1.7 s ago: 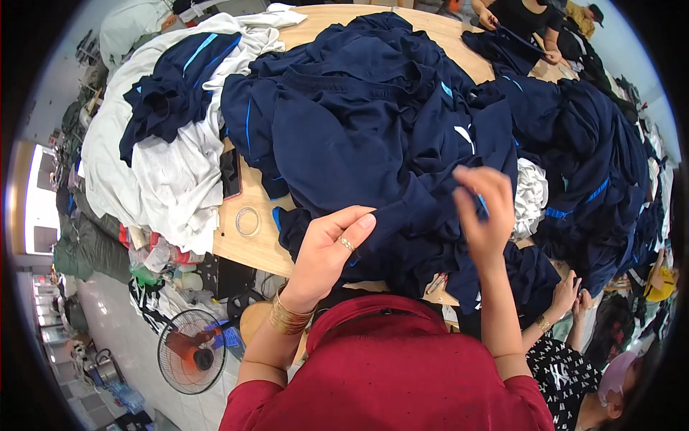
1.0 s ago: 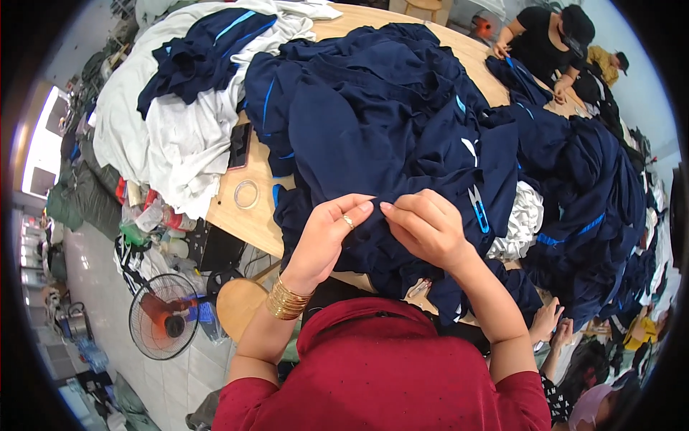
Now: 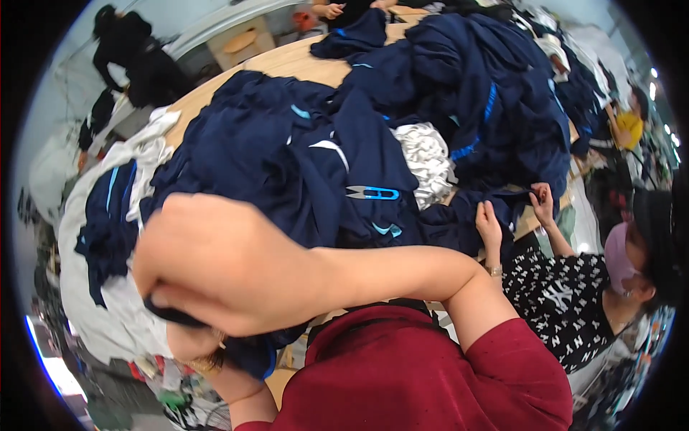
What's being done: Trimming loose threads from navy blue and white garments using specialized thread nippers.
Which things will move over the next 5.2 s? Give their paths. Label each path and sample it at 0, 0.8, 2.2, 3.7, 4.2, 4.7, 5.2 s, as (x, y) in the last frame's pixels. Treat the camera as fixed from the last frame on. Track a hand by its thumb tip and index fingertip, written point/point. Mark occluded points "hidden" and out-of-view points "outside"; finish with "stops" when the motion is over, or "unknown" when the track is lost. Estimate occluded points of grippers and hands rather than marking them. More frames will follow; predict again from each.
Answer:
blue thread nippers: (374, 193) (374, 193) (374, 193) (381, 207) (371, 186) (371, 169) (370, 174)
navy shorts with blue trim: (264, 183) (285, 241) (295, 247) stops
white fabric strip: hidden hidden (364, 216) (310, 192) (308, 201) (250, 250) (281, 237)
left hand: (223, 324)/(182, 262) (270, 243)/(276, 271) (280, 226)/(292, 224) (247, 226)/(257, 239) (252, 235)/(261, 248) (222, 262)/(233, 272) (207, 255)/(203, 253)
right hand: (165, 297)/(168, 287) (440, 158)/(436, 156) (328, 269)/(314, 260) (385, 192)/(366, 218) (368, 169)/(365, 195) (370, 177)/(378, 160) (287, 236)/(285, 238)

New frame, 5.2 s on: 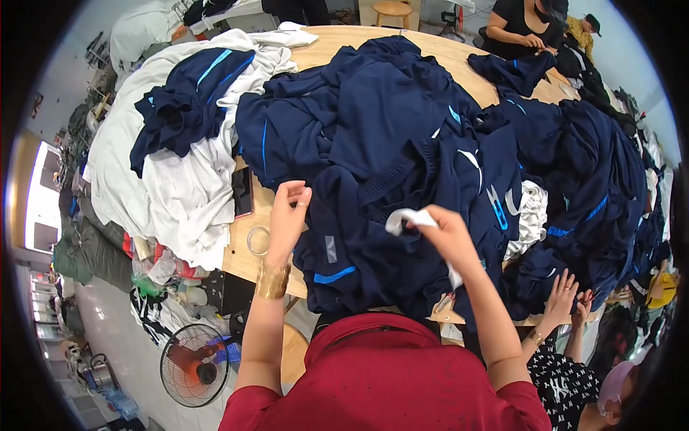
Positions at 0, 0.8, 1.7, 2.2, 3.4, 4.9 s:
navy shorts with blue trim: (371, 226) (377, 217) (380, 229) (385, 218) (385, 219) (377, 213)
white fabric strip: (409, 219) (380, 249) (419, 250) (409, 261) (424, 258) (402, 253)
left hand: (308, 190)/(301, 184) (341, 202)/(359, 221) (360, 262)/(380, 236) (373, 257)/(388, 225) (398, 253)/(390, 268) (413, 278)/(413, 266)
right hand: (416, 221)/(411, 221) (379, 235)/(387, 225) (429, 238)/(433, 221) (383, 253)/(400, 240) (429, 239)/(430, 228) (416, 271)/(420, 267)

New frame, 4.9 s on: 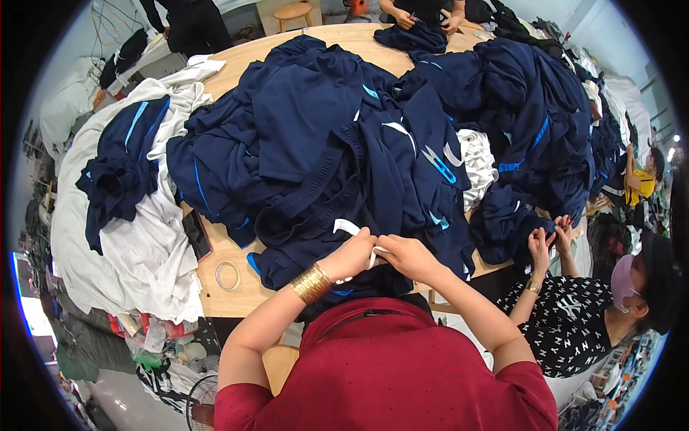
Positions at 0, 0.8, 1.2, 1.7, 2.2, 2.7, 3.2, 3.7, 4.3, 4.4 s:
white fabric strip: (361, 239) (376, 239) (372, 231) (376, 254) (384, 251) (393, 255) (397, 272) (354, 258) (333, 258) (332, 261)
left hand: (380, 259)/(377, 248) (377, 251)/(379, 255) (373, 243)/(373, 256) (381, 258)/(376, 251) (383, 254)/(386, 261) (368, 256)/(358, 261) (390, 267)/(394, 265) (364, 263)/(363, 275) (355, 269)/(350, 280) (353, 273)/(348, 283)
right hand: (380, 252)/(382, 246) (381, 238)/(389, 236) (383, 256)/(383, 248) (386, 258)/(388, 251) (394, 263)/(398, 255) (435, 246)/(435, 254) (391, 255)/(390, 265) (377, 270)/(371, 264) (361, 275)/(359, 267) (360, 274)/(359, 269)

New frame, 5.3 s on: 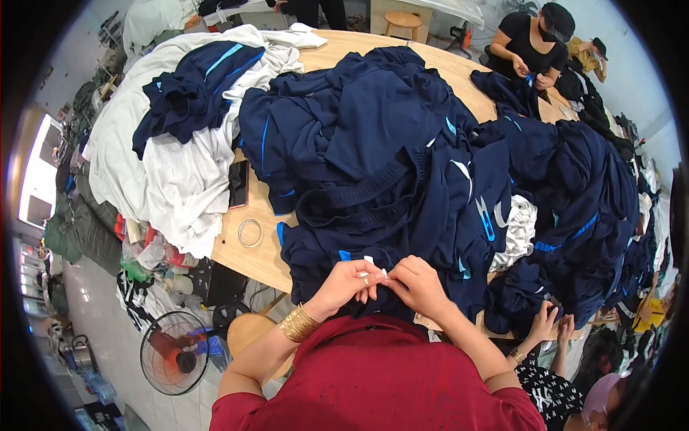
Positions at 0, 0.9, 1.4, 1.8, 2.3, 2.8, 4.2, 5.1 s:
blue thread nippers: (486, 219) (486, 219) (486, 219) (486, 219) (486, 219) (486, 219) (462, 229) hidden
navy shorts with blue trim: (363, 226) (349, 232) (363, 227) (364, 263) outside outside hidden hidden
white fabric strip: (374, 270) (375, 294) (375, 294) (406, 333) hidden hidden hidden hidden
navy shorts with light blue trim: (375, 127) (375, 127) (375, 127) (375, 127) (375, 127) (375, 127) (375, 127) (523, 201)
left hand: (381, 273)/(381, 280) (358, 294)/(367, 274) (311, 223)/(316, 205) (272, 244)/(293, 258) (402, 260)/(403, 257) (383, 246)/(386, 240) (400, 208)/(407, 202) (489, 83)/(482, 89)
right hand: (389, 284)/(393, 276) outside outside (359, 276)/(391, 256) outside outside (460, 228)/(476, 232) (626, 163)/(619, 156)

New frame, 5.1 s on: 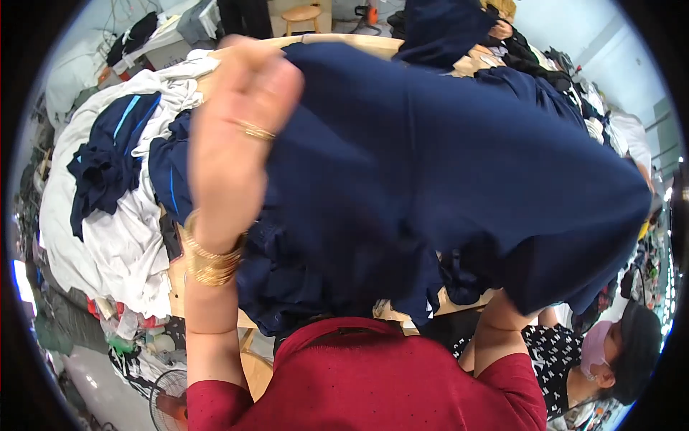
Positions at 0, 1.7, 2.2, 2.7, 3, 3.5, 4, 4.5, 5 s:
blue thread nippers: hidden (441, 203) (417, 246) (421, 250) (423, 267) (400, 302) (408, 302) (397, 278) (395, 275)
navy shorts with light blue trim: (441, 172) (338, 236) (338, 236) (344, 220) (346, 221) (346, 225) (346, 224) (344, 221) (342, 219)
right hand: (558, 97)/(547, 92) (429, 200)/(421, 203) (401, 248)/(405, 252) (395, 252)/(402, 254) (389, 266)/(395, 270) (380, 280)/(390, 270) (379, 306)/(398, 284) (388, 282)/(403, 275) (385, 280)/(401, 272)

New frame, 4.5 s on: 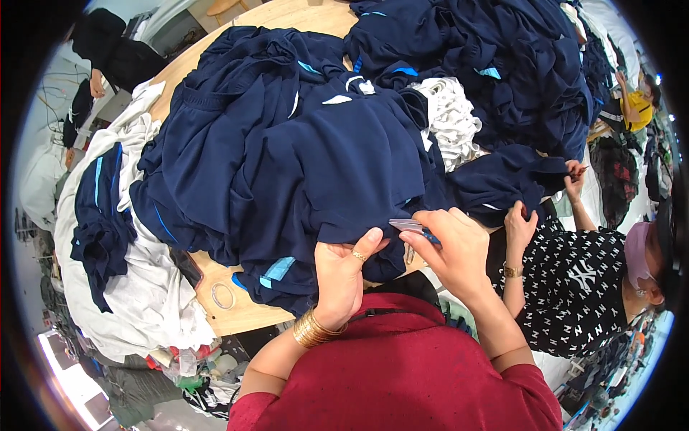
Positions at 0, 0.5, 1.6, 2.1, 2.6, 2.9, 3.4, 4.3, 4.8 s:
blue thread nippers: (412, 227) (410, 224) (409, 225) (416, 247) (375, 242) (367, 198) (259, 244) (217, 287) (205, 299)
white garment: (156, 300) (156, 300) (156, 300) (156, 300) (156, 300) (156, 300) (169, 300) (175, 314) (171, 319)
left hand: (375, 231)/(369, 212) (373, 229)/(366, 209) (367, 227)/(375, 224) (367, 234)/(380, 232) (335, 245)/(336, 237) (292, 270)/(295, 253) (190, 325)/(197, 328) (182, 335)/(174, 341) (184, 325)/(180, 329)
right hand: (405, 234)/(420, 220) (401, 232)/(416, 218) (403, 232)/(416, 221) (390, 248)/(390, 219) (365, 245)/(347, 229) (370, 197)/(353, 189) (269, 233)/(263, 226) (211, 302)/(204, 299) (139, 312)/(142, 311)

